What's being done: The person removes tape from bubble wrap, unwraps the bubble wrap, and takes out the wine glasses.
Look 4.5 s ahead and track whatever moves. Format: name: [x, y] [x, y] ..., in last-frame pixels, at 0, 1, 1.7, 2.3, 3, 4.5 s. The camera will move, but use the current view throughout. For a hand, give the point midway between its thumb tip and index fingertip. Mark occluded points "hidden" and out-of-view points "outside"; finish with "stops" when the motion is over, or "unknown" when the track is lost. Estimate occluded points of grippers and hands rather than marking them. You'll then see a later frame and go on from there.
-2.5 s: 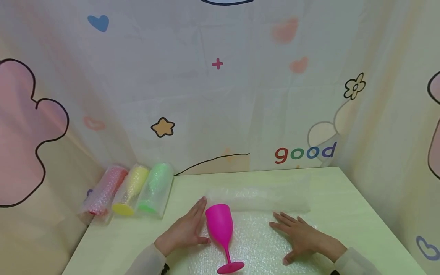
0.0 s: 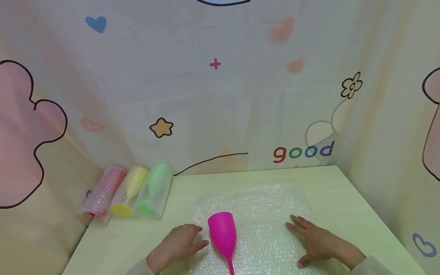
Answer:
pink plastic wine glass: [224, 241] [227, 239] [230, 239] [227, 225] [211, 196] [207, 156]
left hand: [210, 233] [231, 258] [234, 259] [229, 246] [219, 214] [218, 171]

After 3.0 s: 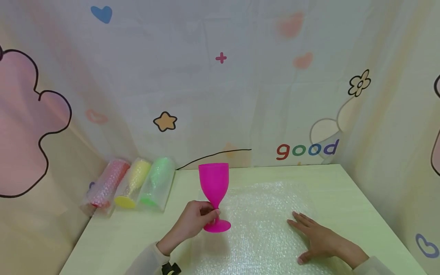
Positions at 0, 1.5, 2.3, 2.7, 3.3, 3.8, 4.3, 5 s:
pink plastic wine glass: [214, 192] [211, 152] [212, 155] [212, 160] stops
left hand: [222, 210] [221, 167] [220, 167] [219, 171] [219, 172] [214, 174] [215, 180] [192, 175]

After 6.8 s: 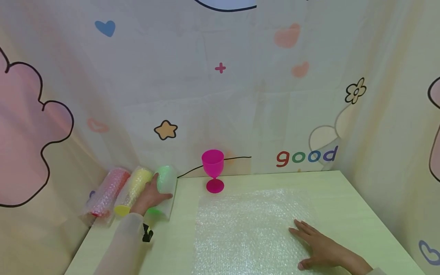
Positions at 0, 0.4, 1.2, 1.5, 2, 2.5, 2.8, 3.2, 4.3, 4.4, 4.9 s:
green wine glass in bubble wrap: [162, 192] [162, 192] [162, 192] [165, 193] [175, 195] [194, 206] [211, 213] [222, 219] [239, 233] [239, 233] [242, 233]
left hand: [170, 181] [168, 181] [165, 182] [167, 183] [176, 186] [193, 194] [209, 200] [219, 205] [232, 215] stops

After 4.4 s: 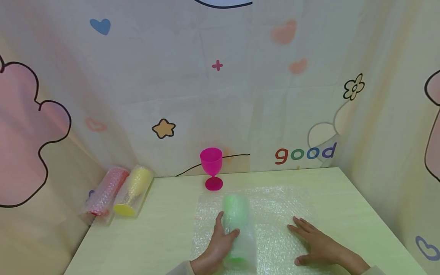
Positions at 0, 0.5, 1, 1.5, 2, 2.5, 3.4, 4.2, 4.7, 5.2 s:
left hand: [231, 213] [234, 214] [238, 216] [241, 216] [245, 218] [245, 219] unknown
right hand: [288, 236] [288, 236] [272, 217] [251, 214] [246, 217] [247, 221] [250, 227] [248, 236] [249, 234] [251, 232]

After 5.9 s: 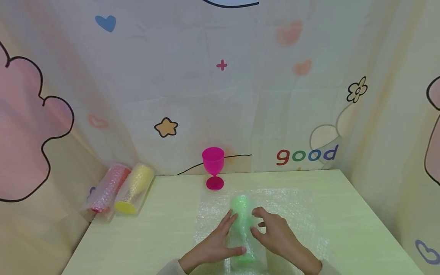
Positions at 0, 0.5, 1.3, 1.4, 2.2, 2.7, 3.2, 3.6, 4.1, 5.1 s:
left hand: [243, 223] [250, 216] [251, 216] [252, 215] [253, 214] [252, 215] [256, 215] unknown
right hand: [252, 215] [252, 204] [256, 198] [255, 197] [255, 194] [262, 195] [255, 192] [258, 192] [272, 194] [262, 227]

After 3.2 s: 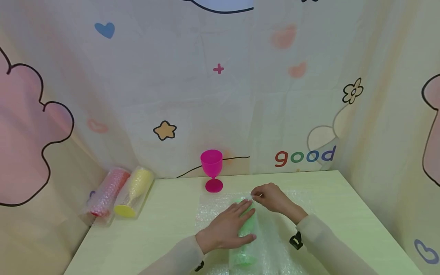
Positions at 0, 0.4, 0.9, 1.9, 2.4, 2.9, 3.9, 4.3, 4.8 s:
green wine glass in bubble wrap: [244, 233] [243, 233] [239, 233] [238, 233] [234, 232] [231, 233] [224, 234] stops
right hand: [253, 193] [256, 193] [271, 195] [260, 228] [261, 232] [262, 232] [263, 232] stops

